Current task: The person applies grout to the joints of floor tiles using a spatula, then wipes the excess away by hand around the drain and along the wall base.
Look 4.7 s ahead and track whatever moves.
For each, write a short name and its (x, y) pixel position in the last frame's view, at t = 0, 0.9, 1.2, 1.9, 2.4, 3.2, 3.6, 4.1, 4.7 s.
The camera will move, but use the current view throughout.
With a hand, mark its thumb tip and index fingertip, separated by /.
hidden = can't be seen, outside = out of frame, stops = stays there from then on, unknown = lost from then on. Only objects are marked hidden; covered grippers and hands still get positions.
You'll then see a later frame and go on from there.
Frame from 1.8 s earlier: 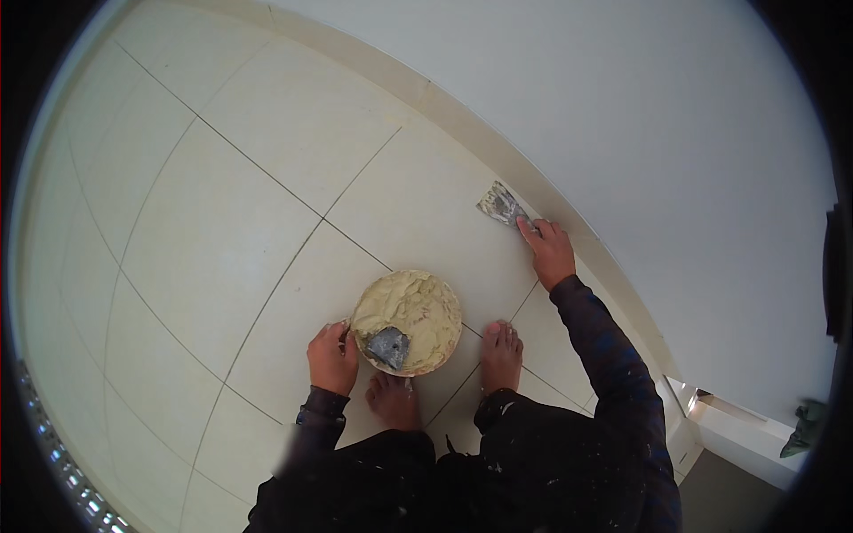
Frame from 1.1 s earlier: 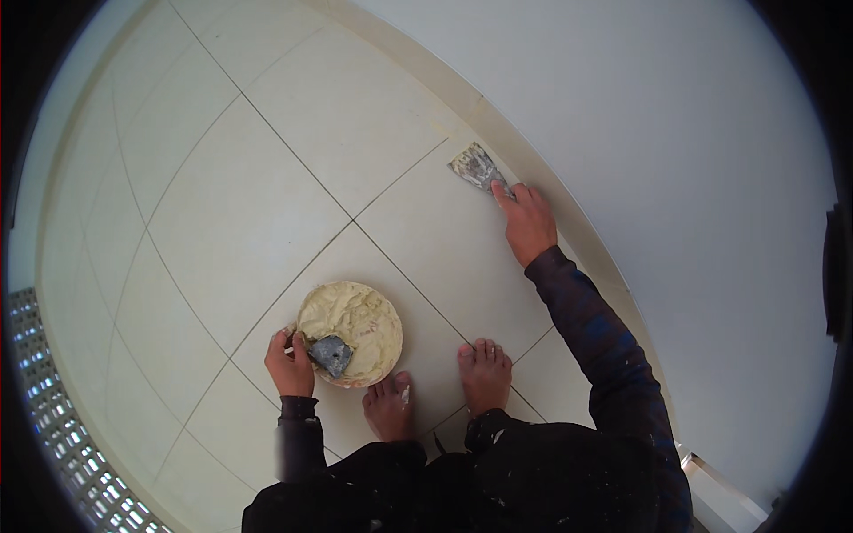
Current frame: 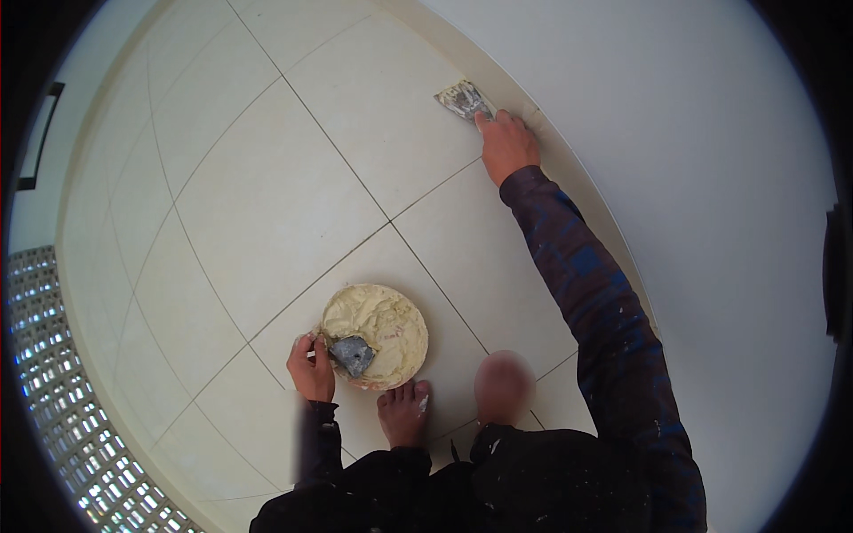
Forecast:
metal putty knife: (471, 107) (501, 223) (523, 259) (501, 300) (515, 344) (566, 356) (411, 412) (379, 449) (316, 466)
round bowl of grout with a scraper in it: (373, 336) (373, 336) (373, 336) (373, 336) (373, 336) (373, 336) (373, 336) (373, 336) (306, 423)
left hand: (319, 338)/(320, 338) (312, 318)/(307, 300) (348, 313)/(346, 293) (393, 287)/(432, 296) (463, 102)/(463, 77) (514, 246)/(522, 231) (329, 458)/(315, 440) (319, 509)/(314, 498) (258, 477)/(270, 462)
right hand: (486, 129)/(482, 121) (525, 264)/(518, 238) (545, 292)/(528, 271) (521, 331)/(504, 325) (529, 372)/(513, 365) (572, 382)/(560, 374) (402, 439)/(408, 425) (372, 464)/(381, 452) (315, 481)/(324, 463)

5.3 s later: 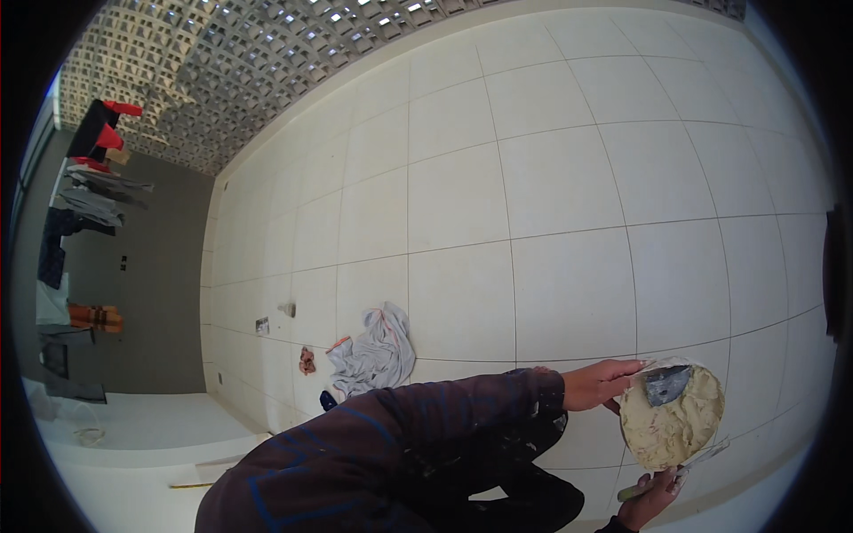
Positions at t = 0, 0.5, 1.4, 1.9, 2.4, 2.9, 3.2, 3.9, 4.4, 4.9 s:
metal putty knife: (677, 470) (675, 286) (194, 68) (223, 92) (212, 94) (213, 127) (251, 130) (290, 137) stops
round bowl of grout with a scraper in it: (672, 414) (277, 195) (155, 136) (149, 146) (166, 136) (185, 124) (221, 127) (266, 154) stops

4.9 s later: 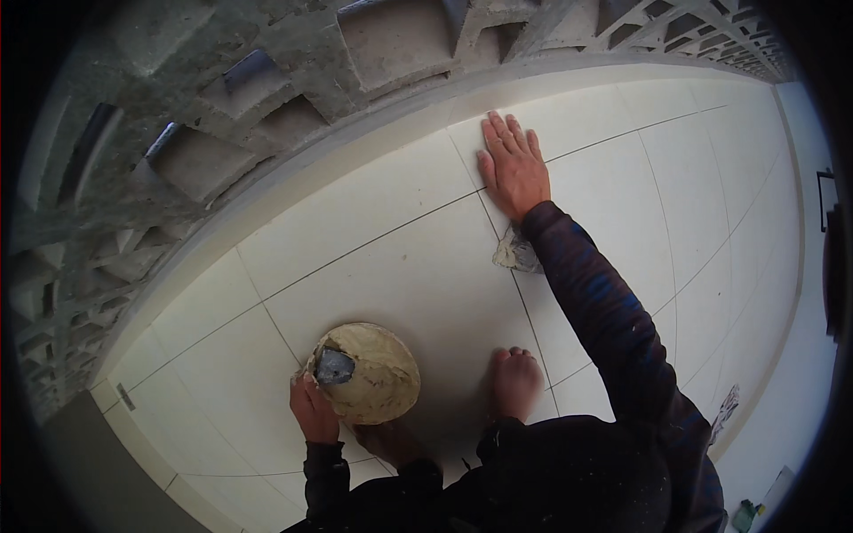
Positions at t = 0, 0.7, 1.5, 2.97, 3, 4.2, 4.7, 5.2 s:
left hand: (303, 378)/(316, 377) (384, 423)/(370, 407) (353, 453)/(341, 435) outside outside (202, 465)/(205, 461) (218, 457)/(221, 451) (245, 462)/(246, 453)
right hand: (483, 155)/(490, 121) (430, 179)/(474, 124) (388, 217)/(424, 161) (306, 487)/(301, 474) (302, 492)/(296, 478) (310, 492)/(314, 490) (444, 485)/(454, 485) (472, 457)/(469, 447)

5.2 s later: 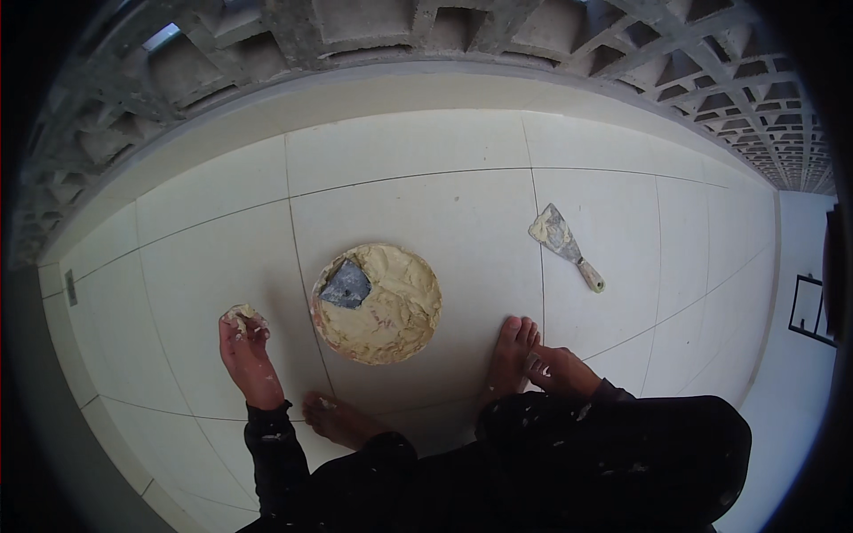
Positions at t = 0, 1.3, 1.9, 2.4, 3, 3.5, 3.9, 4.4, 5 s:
metal putty knife: (565, 245) (508, 266) (448, 282) (366, 263) (230, 223) (121, 283) (154, 275) (146, 267) (147, 278)
round bowl of grout with a scraper in it: (376, 302) (376, 302) (378, 325) (301, 313) (175, 287) stops
left hand: (237, 324)/(241, 313) (196, 381)/(214, 379) (188, 482)/(201, 481) unknown
right hand: (532, 373)/(528, 362) (506, 315)/(509, 310) (380, 424)/(380, 396) (297, 407)/(296, 389) (112, 282)/(118, 279) (60, 314)/(67, 310) (87, 314)/(95, 309) stops

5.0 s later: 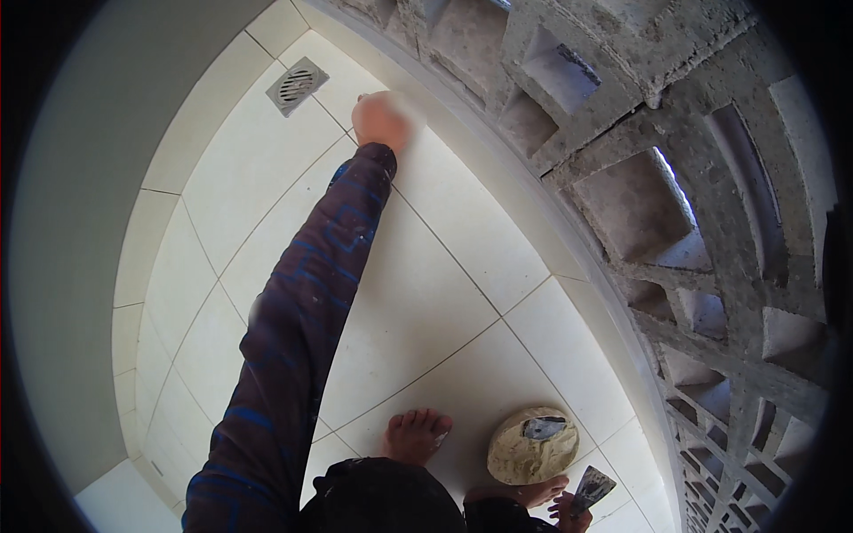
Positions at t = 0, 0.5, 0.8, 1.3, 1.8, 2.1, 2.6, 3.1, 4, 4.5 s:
left hand: (393, 115)/(388, 98) (462, 168)/(447, 142) (538, 266)/(526, 232) (492, 224)/(471, 186) (425, 137)/(419, 121) (445, 179)/(441, 158) (423, 151)/(422, 129) (532, 285)/(536, 259) (450, 192)/(447, 174) (366, 100)/(370, 93)
right hand: (564, 502)/(564, 493) (576, 488)/(575, 482) (576, 497)/(576, 491) (576, 510)/(575, 500) (575, 507)/(573, 498) (572, 507)/(571, 498) (569, 505)/(567, 498) (570, 502)/(568, 497) (572, 512)/(569, 504) (553, 507)/(551, 499)

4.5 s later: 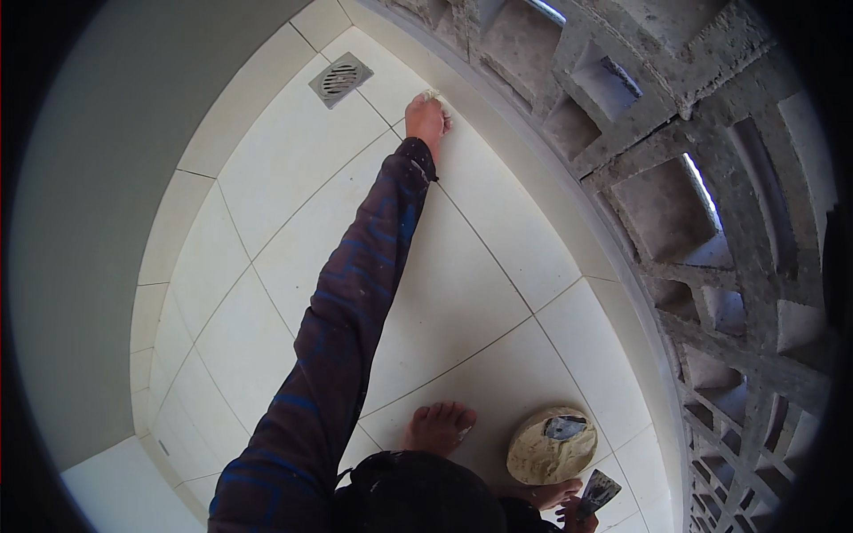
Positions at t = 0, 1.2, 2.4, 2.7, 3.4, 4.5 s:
metal putty knife: (594, 497) (605, 486) (373, 246) (378, 279) (354, 230) (362, 223)
round bowl of grout with a scraper in it: (552, 446) (549, 442) (393, 213) stops
left hand: (438, 101)/(442, 96) (331, 226)/(341, 214) (276, 196)/(291, 173) (284, 161)/(294, 141) (303, 154)/(316, 140) (344, 44)/(359, 40)
right hand: (572, 504)/(571, 497) (575, 496)/(584, 478) (369, 269)/(366, 256) (385, 302)/(382, 296) (335, 254)/(333, 243) (342, 242)/(340, 231)

